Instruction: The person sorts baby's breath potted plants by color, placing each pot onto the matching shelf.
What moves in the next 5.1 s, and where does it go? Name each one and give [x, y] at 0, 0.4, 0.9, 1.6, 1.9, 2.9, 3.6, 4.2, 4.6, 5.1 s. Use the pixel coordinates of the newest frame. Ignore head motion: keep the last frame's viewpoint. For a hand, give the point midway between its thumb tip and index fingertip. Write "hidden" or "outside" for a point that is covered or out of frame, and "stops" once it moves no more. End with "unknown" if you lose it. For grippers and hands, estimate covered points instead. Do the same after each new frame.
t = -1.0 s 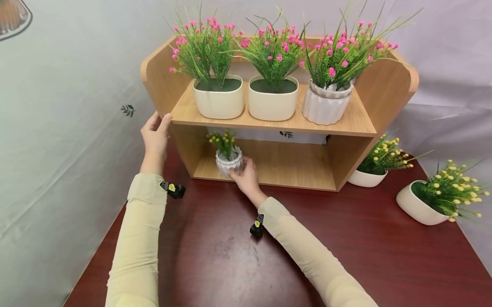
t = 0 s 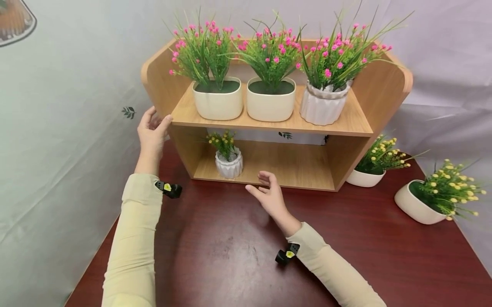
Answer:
right hand: [251, 180] [268, 186] [294, 191] [335, 188] [351, 185] [379, 176] [373, 171] [372, 173] [373, 174] [374, 180]

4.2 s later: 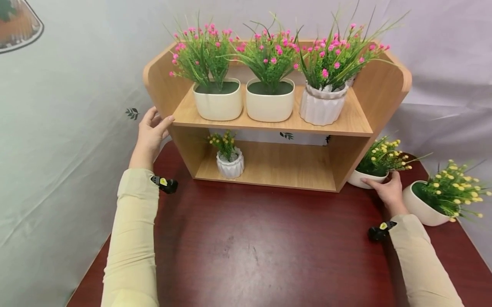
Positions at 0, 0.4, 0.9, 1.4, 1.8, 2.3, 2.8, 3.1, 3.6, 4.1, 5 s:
yellow flowers in oval cream pot: [374, 165] [373, 168] [373, 171] [373, 175] [376, 179] [379, 183] [376, 186] [373, 188] [362, 189] [347, 187] [317, 182]
right hand: [374, 173] [375, 175] [375, 180] [373, 185] [378, 188] [380, 193] [380, 196] [379, 197] [368, 200] [353, 198] [323, 193]

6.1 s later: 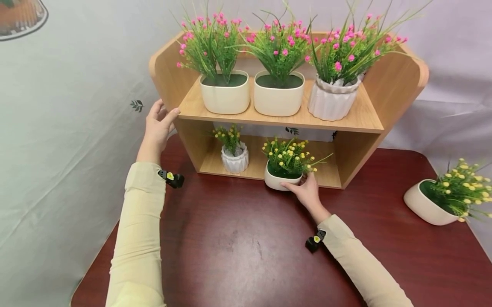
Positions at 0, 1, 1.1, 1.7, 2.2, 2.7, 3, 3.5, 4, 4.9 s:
yellow flowers in oval cream pot: [286, 166] [273, 157] stops
right hand: [289, 175] [277, 164] [276, 163] [277, 162] [299, 165] [328, 170] [355, 178] [399, 194] [434, 208] [456, 204]

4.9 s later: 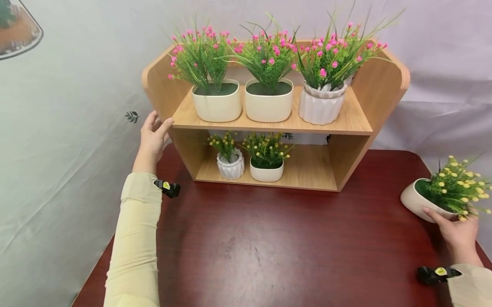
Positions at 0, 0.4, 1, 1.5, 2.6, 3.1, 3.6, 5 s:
yellow flowers in oval cream pot: [440, 194] [439, 193] [430, 190] [412, 184] [358, 184] [334, 182] [319, 179] [309, 164]
right hand: [449, 201] [449, 203] [439, 201] [419, 192] [360, 195] [335, 197] [323, 189] [314, 172]

